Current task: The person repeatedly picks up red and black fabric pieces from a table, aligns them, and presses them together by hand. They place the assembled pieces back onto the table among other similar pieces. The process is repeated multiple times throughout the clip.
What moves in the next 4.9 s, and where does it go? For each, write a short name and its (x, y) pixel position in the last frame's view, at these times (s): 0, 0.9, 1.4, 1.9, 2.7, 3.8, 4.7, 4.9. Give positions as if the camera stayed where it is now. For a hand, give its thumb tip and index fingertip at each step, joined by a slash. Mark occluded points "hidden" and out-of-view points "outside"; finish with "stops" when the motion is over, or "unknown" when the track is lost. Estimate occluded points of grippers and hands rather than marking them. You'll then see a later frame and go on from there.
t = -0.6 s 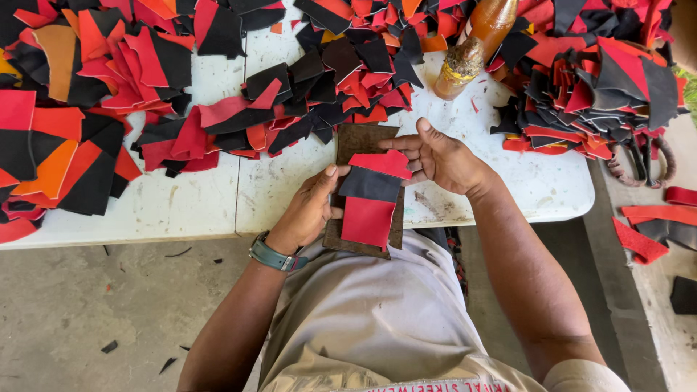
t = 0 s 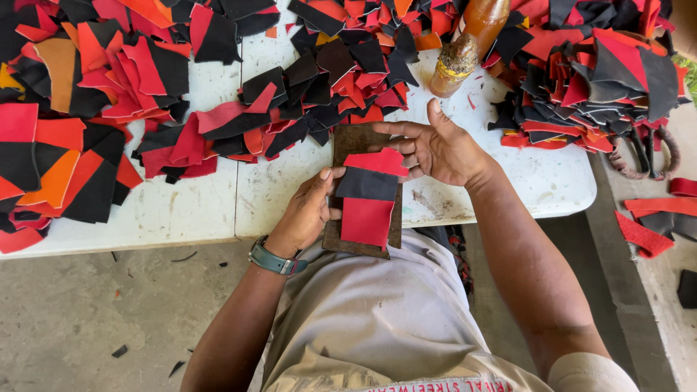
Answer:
red and black fabric panel: (367, 205) (358, 116) (347, 120) (356, 71) (352, 94) (334, 88) (335, 112) (334, 114)
small red fabric strip: (379, 162) (411, 121) (405, 124) (383, 144) (363, 151) (379, 126) (390, 138) (389, 138)
left hand: (322, 170)/(346, 172) (280, 156)/(343, 131) (381, 148)/(372, 123) (353, 110)/(361, 83) (345, 113)/(359, 110) (353, 131)/(350, 111) (362, 154)/(357, 132) (363, 154)/(357, 136)
right hand: (437, 97)/(377, 129) (408, 150)/(405, 135) (418, 138)/(420, 132) (378, 159)/(376, 153) (360, 160)/(352, 158) (378, 147)/(376, 131) (382, 166)/(379, 149) (381, 165)/(380, 150)

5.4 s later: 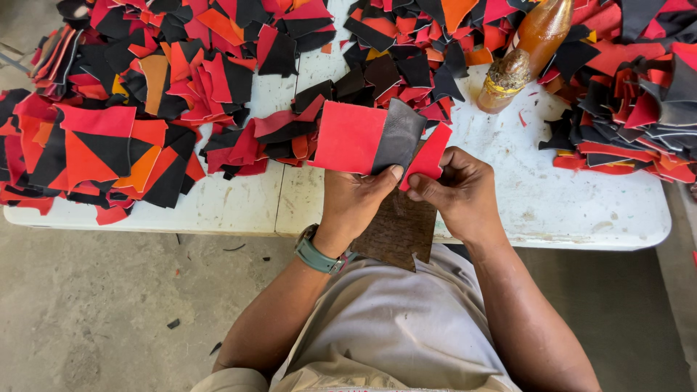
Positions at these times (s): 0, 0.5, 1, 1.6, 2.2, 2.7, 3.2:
red and black fabric panel: (367, 137) (362, 137) (362, 145) (391, 167) (402, 169) (407, 169) (399, 177)
small red fabric strip: (427, 156) (422, 152) (424, 160) (430, 173) (437, 183) (437, 181) (427, 190)
left hand: (398, 168)/(391, 155) (396, 168)/(386, 151) (398, 171)/(391, 159) (395, 173)/(423, 153) (420, 172)/(424, 155) (420, 171)/(427, 148) (412, 180)/(416, 165)
right hand: (415, 177)/(420, 168) (413, 174)/(417, 167) (411, 177)/(412, 172) (425, 197)/(424, 189) (441, 181)/(445, 170) (438, 179)/(441, 173) (428, 182)/(433, 174)

